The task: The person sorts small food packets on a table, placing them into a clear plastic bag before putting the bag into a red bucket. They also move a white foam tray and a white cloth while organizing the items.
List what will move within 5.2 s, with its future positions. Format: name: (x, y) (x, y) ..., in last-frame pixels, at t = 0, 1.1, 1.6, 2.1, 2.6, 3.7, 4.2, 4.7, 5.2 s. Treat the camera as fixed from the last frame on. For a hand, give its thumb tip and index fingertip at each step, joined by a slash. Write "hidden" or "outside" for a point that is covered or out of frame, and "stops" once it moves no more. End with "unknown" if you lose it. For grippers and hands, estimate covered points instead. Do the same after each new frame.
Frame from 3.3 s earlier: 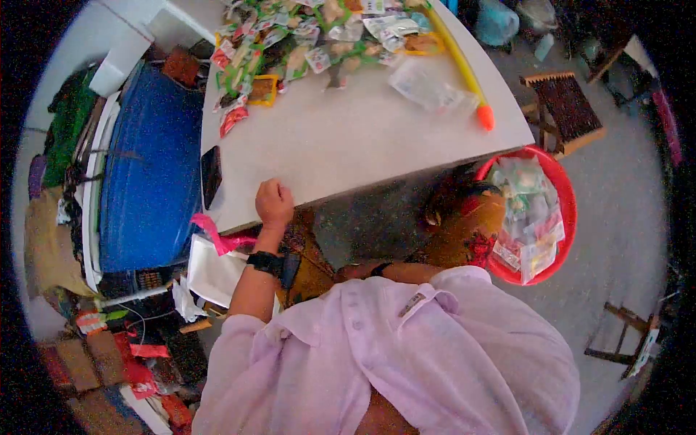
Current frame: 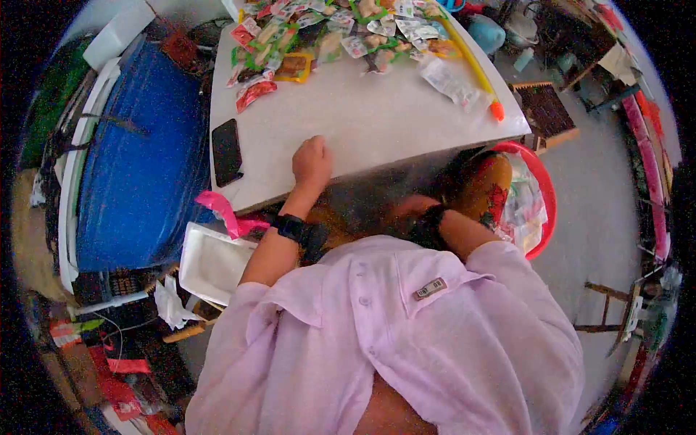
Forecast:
clear plastic bag: hidden (357, 161) (340, 132) (326, 127) (332, 124) (331, 125) (337, 123) (330, 123) (331, 123)
clear packet with dark food: hidden hidden hidden (367, 72) (384, 115) (322, 120) (334, 122) (324, 118) (324, 120)
clear packet with dark food: hidden hidden hidden hidden (247, 74) (247, 74) (247, 74) (267, 73) (287, 73)
yellow snack packet: (293, 67) (293, 67) (293, 67) (293, 67) (293, 67) (293, 67) (293, 67) (293, 67) (309, 66)
left hand: (324, 148)/(320, 142) (343, 149)/(337, 137) (348, 152)/(341, 147) (324, 145)/(323, 146) (343, 137)/(336, 132) (361, 136)/(360, 131) (310, 95)/(305, 87) (252, 79)/(245, 71) (282, 82)/(274, 66)

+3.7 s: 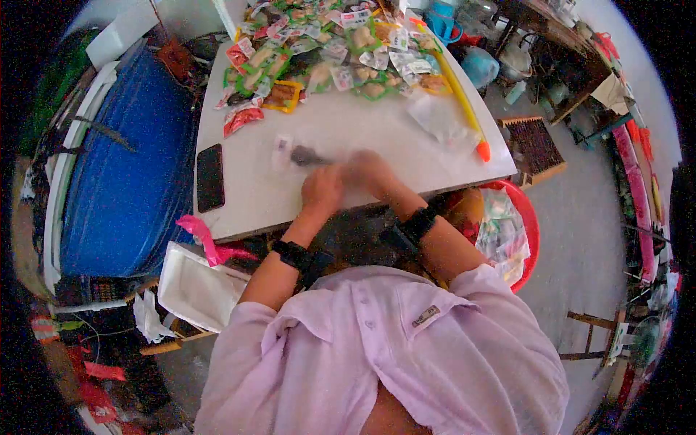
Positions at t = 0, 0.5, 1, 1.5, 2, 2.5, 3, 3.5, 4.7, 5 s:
clear plastic bag: (313, 161) (320, 159) (312, 159) (313, 159) (329, 160) (331, 160) (319, 165) (315, 163) (322, 177) (312, 177)
clear packet with dark food: (304, 156) (316, 158) (307, 154) (307, 155) (323, 160) (318, 156) (309, 159) (305, 158) (303, 160) (311, 164)
clear packet with dark food: (236, 99) (236, 99) (255, 101) (274, 103) (304, 116) (321, 102) (397, 153) (380, 195) (340, 189) (321, 186)
yellow snack packet: (282, 96) (282, 96) (282, 96) (298, 100) (324, 108) stops
left hand: (342, 175)/(341, 169) (295, 128)/(291, 119) (242, 102)/(236, 93) (270, 110)/(264, 92) (312, 130)/(303, 115) (293, 120)/(290, 115) (366, 192)/(358, 177) (332, 185)/(326, 182) (346, 201)/(343, 193) (352, 199)/(348, 191)
right hand: (344, 173)/(351, 169) (367, 164)/(367, 153) (370, 161)/(369, 153) (367, 162)/(367, 154) (367, 161)/(367, 154) (368, 159)/(368, 155) (395, 179)/(391, 176) (401, 205)/(394, 199) (378, 205)/(382, 212) (358, 195)/(362, 194)

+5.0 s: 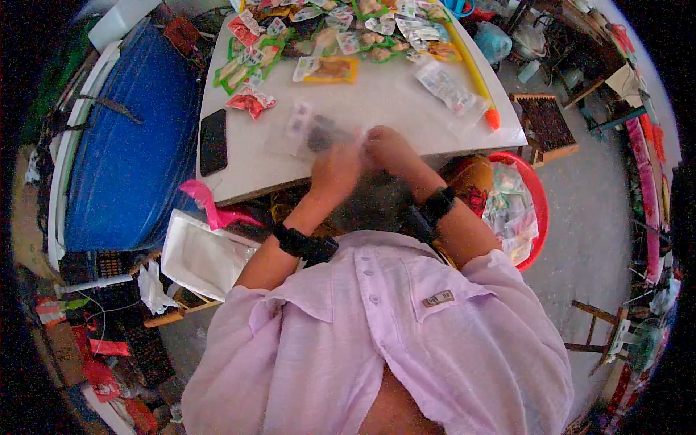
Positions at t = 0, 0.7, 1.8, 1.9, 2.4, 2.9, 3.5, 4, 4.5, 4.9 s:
clear plastic bag: (315, 136) (320, 133) (408, 195) (450, 200) (548, 184) hidden hidden hidden hidden hidden
clear packet with dark food: (315, 123) (316, 123) (410, 188) (453, 193) (548, 181) hidden hidden hidden hidden hidden
clear packet with dark food: (324, 141) (313, 138) (406, 203) (449, 207) (548, 188) hidden hidden hidden hidden hidden
clear plastic bag: hidden hidden hidden hidden hidden hidden (234, 274) (230, 267) (166, 224) (322, 136)
left hand: (356, 158)/(353, 151) (341, 172)/(342, 160) (351, 154)/(354, 148) (337, 152)/(340, 147) (283, 170)/(282, 168) (205, 220)/(201, 218) (229, 274)/(223, 271) (225, 274)/(220, 271) (165, 222)/(169, 220) (308, 133)/(298, 122)
right hand: (363, 154)/(367, 154) (374, 130)/(369, 121) (434, 181)/(440, 175) (477, 184)/(481, 177) (556, 194)/(555, 196) (502, 173)/(503, 166) (469, 173)/(472, 160) (469, 173)/(470, 164) (463, 151)/(465, 143) (348, 127)/(349, 118)

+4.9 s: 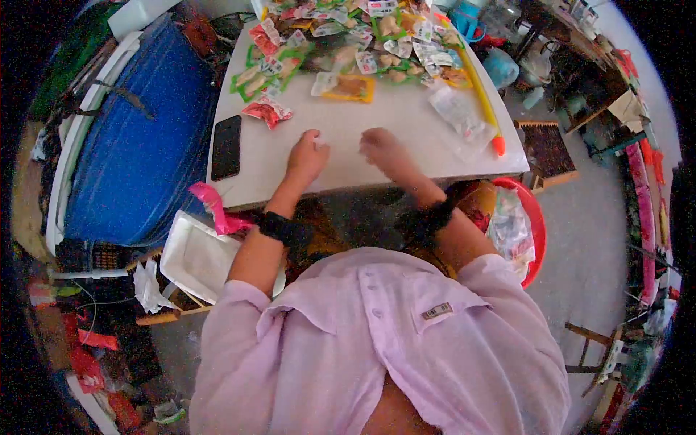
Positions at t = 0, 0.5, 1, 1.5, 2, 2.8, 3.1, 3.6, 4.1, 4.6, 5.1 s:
clear plastic bag: (337, 152) (349, 172) (354, 173) (346, 161) (329, 140) (345, 144) (349, 143) (351, 146) (349, 144) (338, 135) (334, 134)
yellow snack packet: (346, 87) (346, 87) (346, 87) (346, 87) (339, 88) (401, 121) (391, 136) (387, 146) (358, 141) (339, 131) (334, 132)
left hand: (324, 148)/(314, 137) (344, 161)/(338, 155) (346, 159)/(341, 159) (331, 153)/(325, 152) (336, 154)/(330, 152) (352, 156)/(346, 148) (362, 155)/(355, 145) (361, 156)/(357, 152) (372, 157)/(369, 150) (364, 159)/(361, 152) (363, 164)/(358, 163)
right hand: (365, 145)/(365, 137) (348, 151)/(347, 154) (353, 149)/(350, 147) (353, 143)/(350, 134) (337, 92)/(342, 82) (406, 126)/(401, 128) (398, 146)/(396, 144) (406, 158)/(407, 145) (378, 166)/(380, 157) (371, 157)/(375, 152) (448, 70)/(448, 72)

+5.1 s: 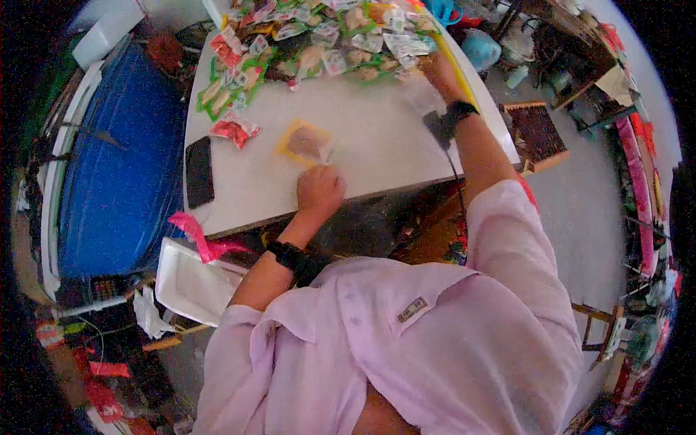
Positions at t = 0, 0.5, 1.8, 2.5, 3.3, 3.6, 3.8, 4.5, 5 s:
clear plastic bag: (304, 149) (307, 146) (299, 151) (305, 154) (307, 154) (306, 153) (307, 157) (318, 164) (316, 164)
yellow snack packet: (427, 65) (427, 69) (336, 114) (384, 150) (388, 151) (378, 164) (376, 170) (347, 179) (302, 174)
left hand: (338, 177)/(333, 176) (338, 177)/(333, 179) (335, 178)/(333, 181) (341, 179)/(335, 175) (338, 174)/(332, 169) (339, 167)/(333, 163) (341, 165)/(335, 161) (348, 175)/(343, 176) (338, 173)/(333, 168)
right hand: (424, 62)/(424, 63) (399, 80)/(413, 67) (339, 105)/(342, 99) (403, 157)/(399, 151) (408, 166)/(405, 149) (399, 175)/(393, 158) (393, 182)/(387, 163) (376, 188)/(376, 184) (367, 169)/(369, 164)

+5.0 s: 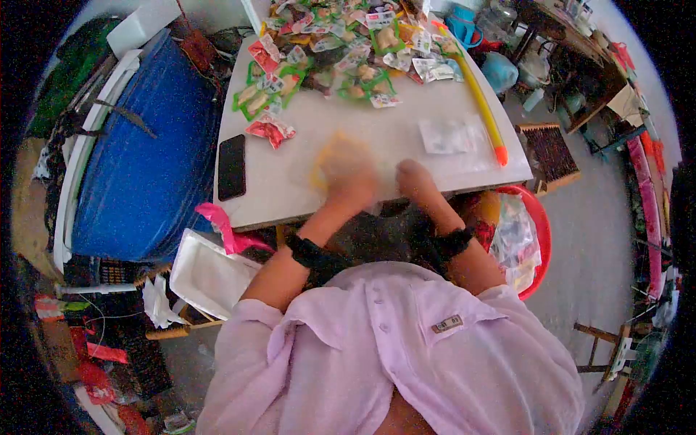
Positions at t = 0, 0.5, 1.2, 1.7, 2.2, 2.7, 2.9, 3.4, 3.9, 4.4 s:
clear plastic bag: (348, 169) (359, 174) (363, 176) (357, 170) (370, 171) (362, 172) (361, 173) (368, 181) (355, 167) (351, 169)
yellow snack packet: (346, 152) (360, 159) (365, 162) (359, 154) (370, 158) (365, 157) (362, 157) (358, 154) (353, 149) (347, 150)
yellow snack packet: (335, 176) (351, 181) (356, 182) (348, 176) (361, 180) (353, 179) (352, 180) (357, 189) (344, 176) (336, 171)
yellow snack packet: hidden hidden hidden hidden hidden (395, 66) (382, 86) (376, 138) (392, 160) (396, 181)
green snack packet: (372, 89) (372, 89) (387, 85) (373, 102) stops
left hand: (369, 176)/(365, 172) (345, 118)/(345, 105) (374, 97)/(383, 86) (347, 107)/(353, 102) (391, 77)/(390, 76) (390, 75)/(387, 75) (377, 82)/(371, 82) (350, 131)/(349, 133) (408, 201)/(408, 187) (359, 177)/(362, 169)
right hand: (394, 177)/(396, 173) (403, 177)/(403, 168) (404, 176)/(405, 169) (404, 177)/(404, 170) (404, 180)/(401, 172) (402, 179)/(400, 171) (402, 179)/(400, 167) (416, 161)/(413, 157) (404, 177)/(396, 167) (404, 200)/(393, 186)

